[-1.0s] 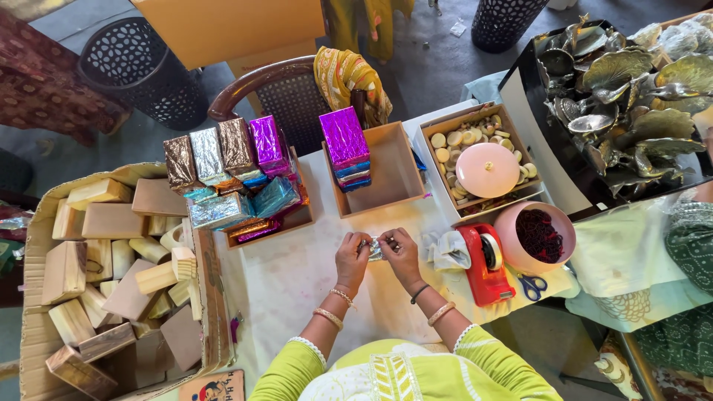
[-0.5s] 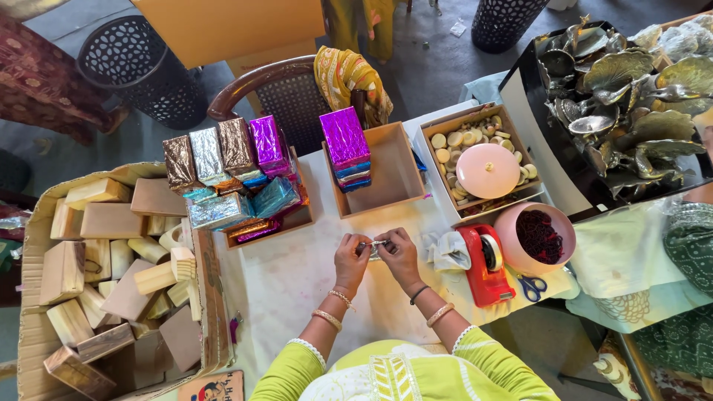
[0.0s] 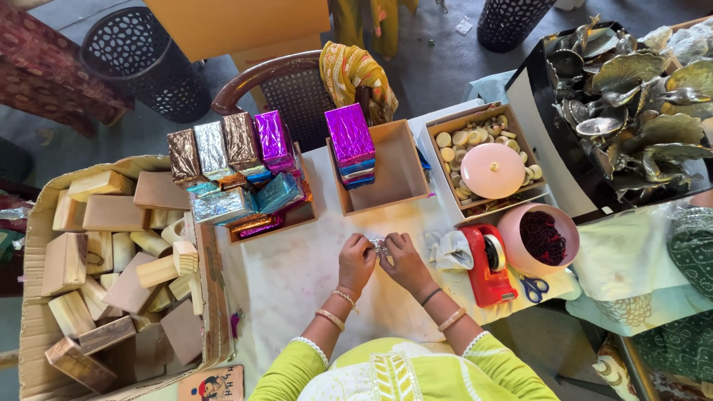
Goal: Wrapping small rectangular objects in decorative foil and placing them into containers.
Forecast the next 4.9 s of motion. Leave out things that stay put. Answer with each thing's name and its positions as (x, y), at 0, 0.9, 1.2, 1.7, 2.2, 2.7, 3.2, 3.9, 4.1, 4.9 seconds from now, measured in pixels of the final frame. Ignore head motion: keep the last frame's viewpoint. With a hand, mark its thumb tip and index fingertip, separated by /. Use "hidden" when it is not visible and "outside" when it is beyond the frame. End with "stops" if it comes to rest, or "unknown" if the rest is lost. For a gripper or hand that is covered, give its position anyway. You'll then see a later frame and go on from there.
piece of clear adhesive tape: hidden hidden hidden hidden hidden hidden hidden (511, 296) (509, 303) (431, 276)
left hand: (370, 248)/(370, 247) (365, 262)/(374, 244) (362, 260)/(370, 245) (364, 258)/(374, 242) (361, 258)/(374, 244) (362, 257)/(375, 243) (367, 265)/(376, 246) stops
right hand: (382, 254)/(383, 245) (382, 259)/(384, 245) (384, 258)/(385, 246) (383, 256)/(384, 247) (384, 255)/(383, 246) (479, 268)/(484, 258) (503, 279)/(507, 279) (515, 293)/(522, 287) (510, 296)/(516, 295) (429, 277)/(430, 277)

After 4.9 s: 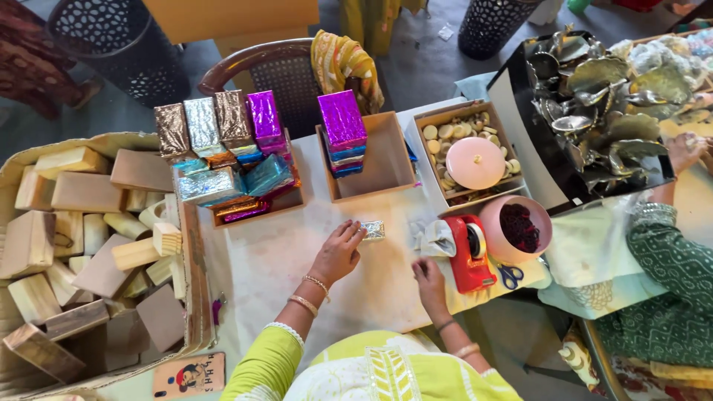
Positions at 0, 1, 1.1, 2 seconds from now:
piece of clear adhesive tape: (417, 263) (372, 225) hidden hidden
right hand: (414, 264)/(416, 264) (367, 230)/(375, 217) (369, 229)/(377, 219) (385, 240)/(387, 238)

